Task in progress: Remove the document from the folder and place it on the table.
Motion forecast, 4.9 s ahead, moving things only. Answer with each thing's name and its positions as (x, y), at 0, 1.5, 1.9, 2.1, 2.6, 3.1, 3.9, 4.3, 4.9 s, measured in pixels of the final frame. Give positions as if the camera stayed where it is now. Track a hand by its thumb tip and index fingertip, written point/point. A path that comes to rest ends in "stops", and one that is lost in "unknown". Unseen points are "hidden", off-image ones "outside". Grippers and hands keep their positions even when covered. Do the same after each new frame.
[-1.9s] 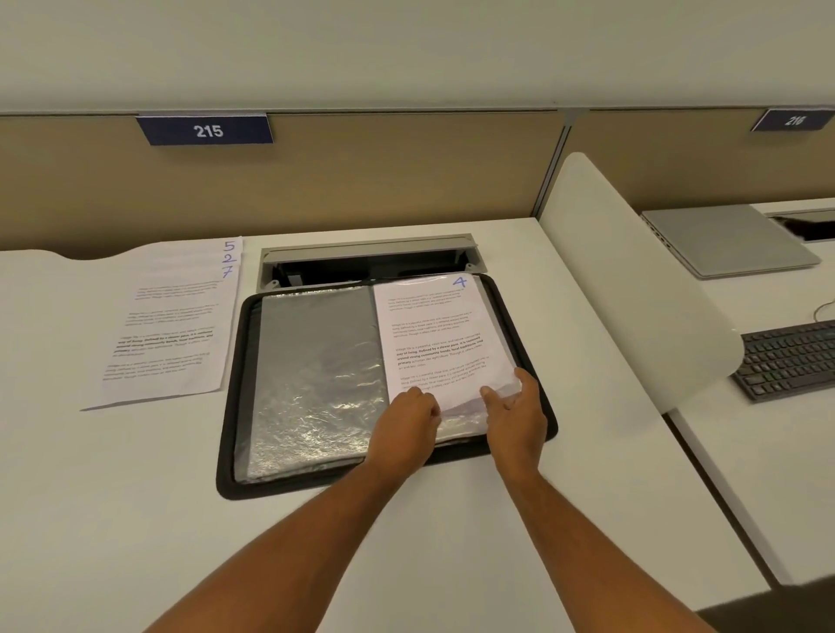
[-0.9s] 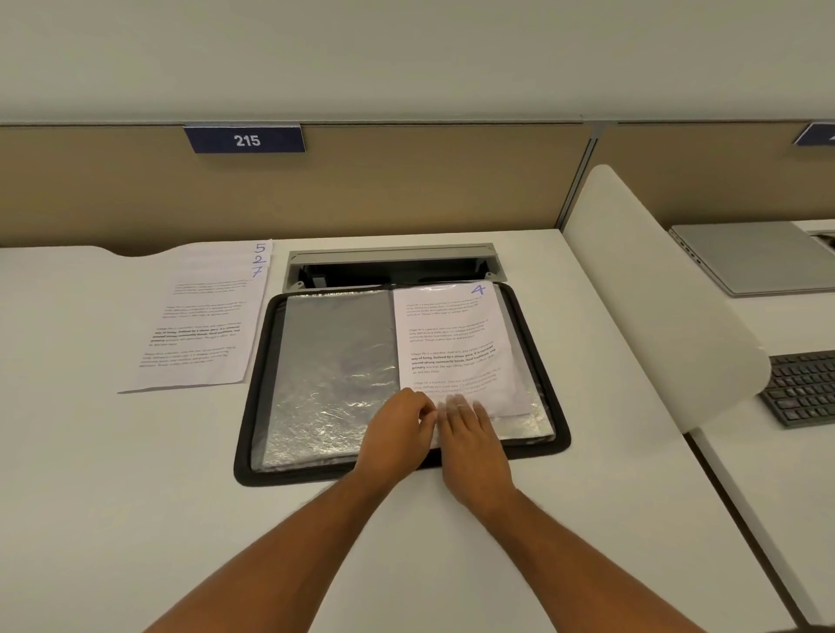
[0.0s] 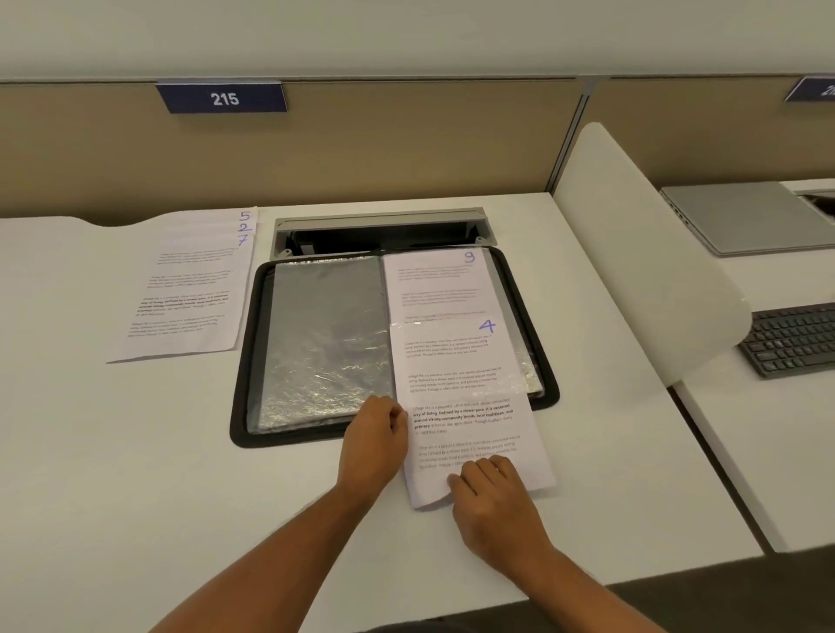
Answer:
printed sheet numbered 4: (467, 405) (496, 505) (455, 471) (400, 436) (286, 391) (200, 335) (183, 320) stops
left hand: (403, 411)/(398, 422) (447, 480)/(427, 426) (398, 435)/(399, 433) (345, 402)/(347, 403) (223, 363)/(237, 362) (139, 312)/(138, 314) (121, 296)/(128, 299) (122, 298)/(128, 301) (196, 311)/(196, 307)
right hand: (463, 481)/(461, 489) (559, 459)/(555, 471) (516, 446)/(512, 444) (461, 421)/(463, 416) (347, 381)/(343, 371) (262, 316)/(258, 316) (242, 297)/(241, 298) (240, 298)/(243, 294) (282, 329)/(289, 315)

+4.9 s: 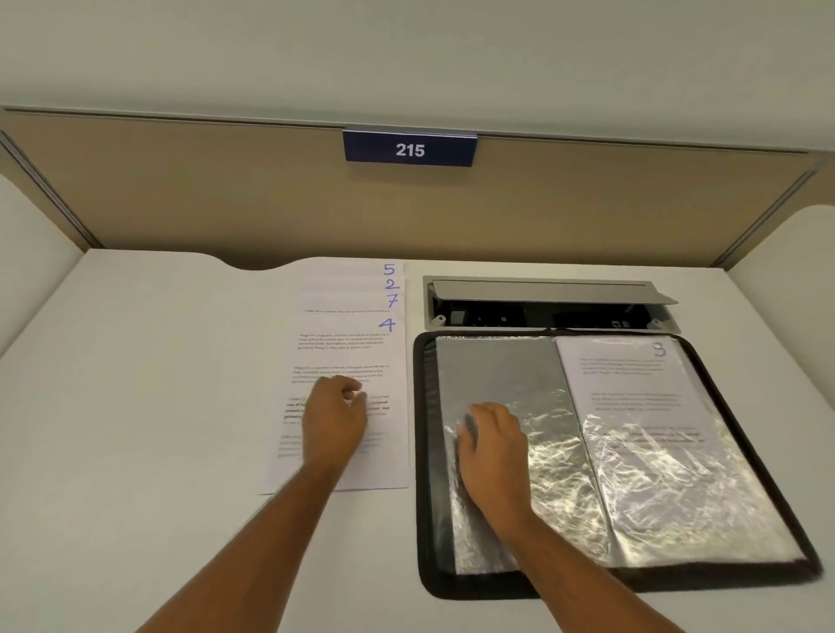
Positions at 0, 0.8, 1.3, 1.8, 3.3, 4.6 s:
printed sheet numbered 9: (643, 422) (643, 422) (643, 422) (643, 422) (665, 429) (719, 622)
clear plastic sleeve: (661, 440) (656, 441) (598, 413) (515, 443) (521, 436) (521, 436)
clear plastic sleeve: hidden hidden (704, 459) (704, 459) (689, 451) (681, 448)
left hand: (364, 396)/(362, 390) (572, 516)/(574, 507) (599, 468)/(552, 439) (453, 483)/(426, 442) (693, 513)/(685, 521) (648, 575)/(653, 585)
right hand: (464, 430)/(470, 412) (710, 548)/(754, 554) (604, 533)/(612, 484) (628, 545)/(645, 507) (728, 553)/(728, 545) outside

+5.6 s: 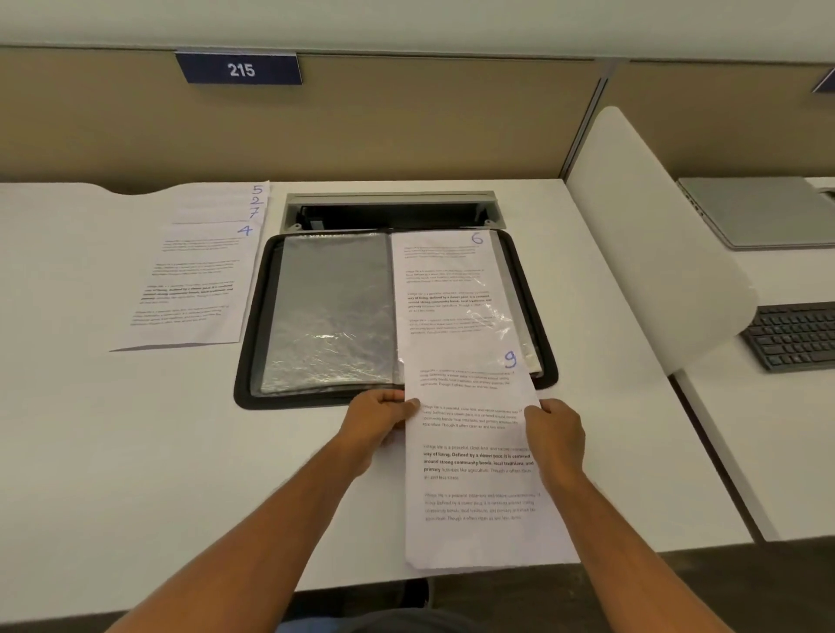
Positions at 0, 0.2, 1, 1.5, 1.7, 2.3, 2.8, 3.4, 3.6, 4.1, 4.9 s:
printed sheet numbered 9: (478, 450) (490, 480) (369, 397) (241, 347) (209, 330) (179, 303) stops
left hand: (417, 403)/(412, 405) (430, 438)/(423, 437) (323, 364)/(323, 363) (186, 310)/(197, 316) (154, 297)/(163, 303) (123, 284)/(126, 287) (131, 286)/(134, 290) (131, 283)/(133, 285) (130, 283)/(132, 284) (177, 287)/(176, 278) (331, 353)/(330, 338)
right hand: (533, 417)/(531, 422) (547, 438)/(549, 445) (438, 393)/(433, 389) (314, 336)/(309, 326) (282, 315)/(278, 311) (239, 283)/(238, 283) (241, 288)/(241, 286) (242, 285)/(243, 286) (242, 284)/(244, 285) (293, 299)/(294, 297) (452, 360)/(498, 356)

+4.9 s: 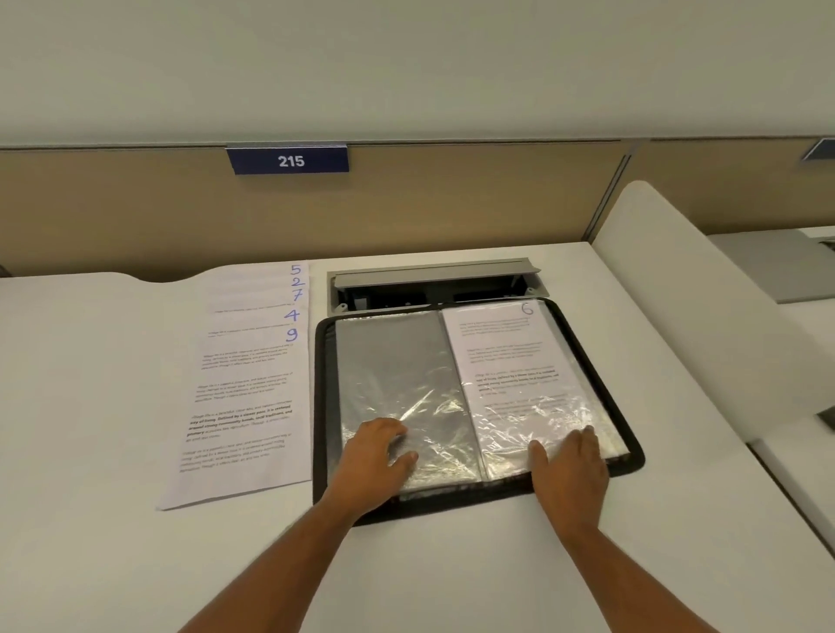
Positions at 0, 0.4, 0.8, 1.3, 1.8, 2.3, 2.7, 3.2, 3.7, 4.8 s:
printed sheet numbered 6: (513, 369) (513, 369) (513, 369) (513, 369) (513, 369) (518, 372) (524, 364) (530, 369) (521, 385) (562, 504)
clear plastic sleeve: (526, 384) (526, 382) (522, 370) (386, 389) (401, 398) stops
left hand: (416, 454)/(409, 435) (408, 442)/(403, 443) (420, 427)/(415, 421) (394, 408)/(384, 391) (354, 434)/(332, 408) (459, 425)/(467, 420) (544, 454)/(526, 425) (517, 425)/(514, 435) (512, 440)/(504, 448) (500, 488)/(501, 493)
right hand: (535, 447)/(581, 439) (547, 455)/(577, 438) (515, 442)/(520, 415) (422, 476)/(415, 434) (554, 462)/(592, 452) (576, 433)/(591, 409) (576, 413)/(609, 388) (553, 446)/(557, 442) (525, 479)/(521, 457) (595, 533)/(591, 525)

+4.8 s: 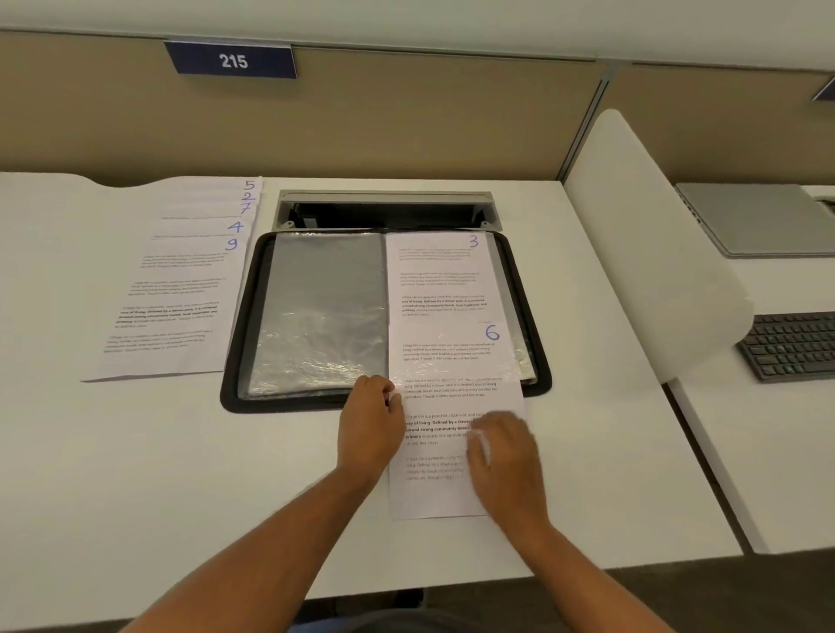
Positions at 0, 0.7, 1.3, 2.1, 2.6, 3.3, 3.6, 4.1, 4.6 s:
printed sheet numbered 6: (454, 415) (464, 441) (470, 500) (300, 383) (188, 340) (164, 329) stops
left hand: (394, 393)/(394, 397) (405, 399)/(388, 394) (405, 449)/(399, 446) (247, 351)/(245, 344) (125, 311)/(129, 314) (103, 310)/(112, 313) (104, 307)/(109, 308) (105, 308)/(108, 307) (131, 305)/(125, 295)
right hand: (471, 438)/(469, 431) (515, 412)/(511, 408) (542, 468)/(530, 470) (371, 380)/(366, 366) (263, 324)/(259, 321) (233, 310)/(230, 313) (229, 310)/(228, 310) (228, 309)/(228, 309) (237, 306)/(246, 300)

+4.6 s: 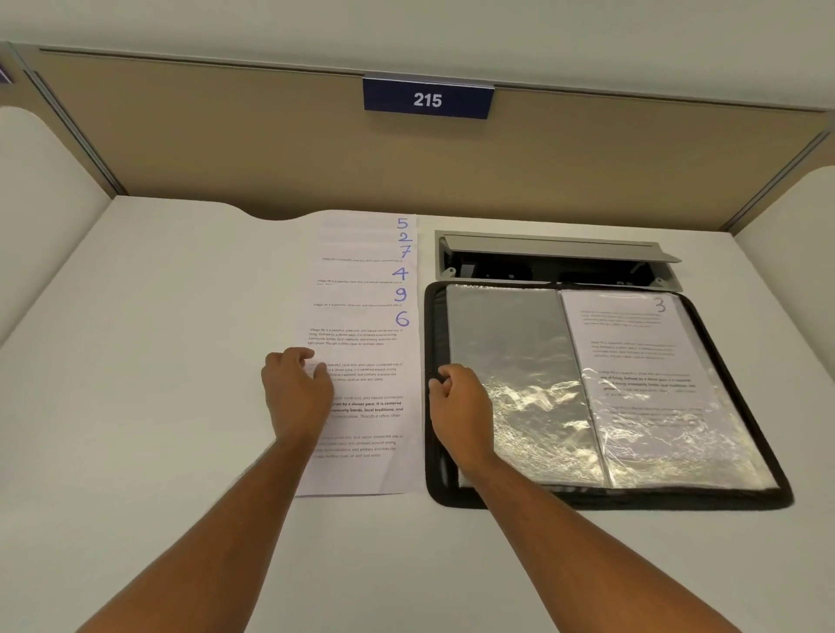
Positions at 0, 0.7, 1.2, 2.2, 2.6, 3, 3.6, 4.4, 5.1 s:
printed sheet numbered 3: (643, 373) (643, 373) (643, 373) (643, 373) (652, 373) (668, 371) (691, 383) (677, 382) (696, 456)
clear plastic sleeve: (658, 385) (657, 387) (650, 373) (524, 386) stops
clear plastic sleeve: hidden hidden hidden (658, 391) (684, 394) (685, 389) (701, 398) (708, 403) (699, 402)
left hand: (320, 366)/(311, 354) (530, 438)/(533, 426) (549, 427)/(543, 416) (479, 397)/(474, 374) (647, 465)/(637, 440) (674, 455)/(663, 455) (656, 439)/(653, 459) (666, 444)/(662, 453) (630, 476)/(623, 486)
right hand: (437, 378)/(440, 368) (653, 461)/(716, 467) (666, 459)/(672, 432) (673, 472)/(711, 462) (717, 445)/(756, 416) (734, 442)/(771, 421) (742, 478)/(742, 453) (647, 482)/(641, 451) (699, 540)/(692, 547)

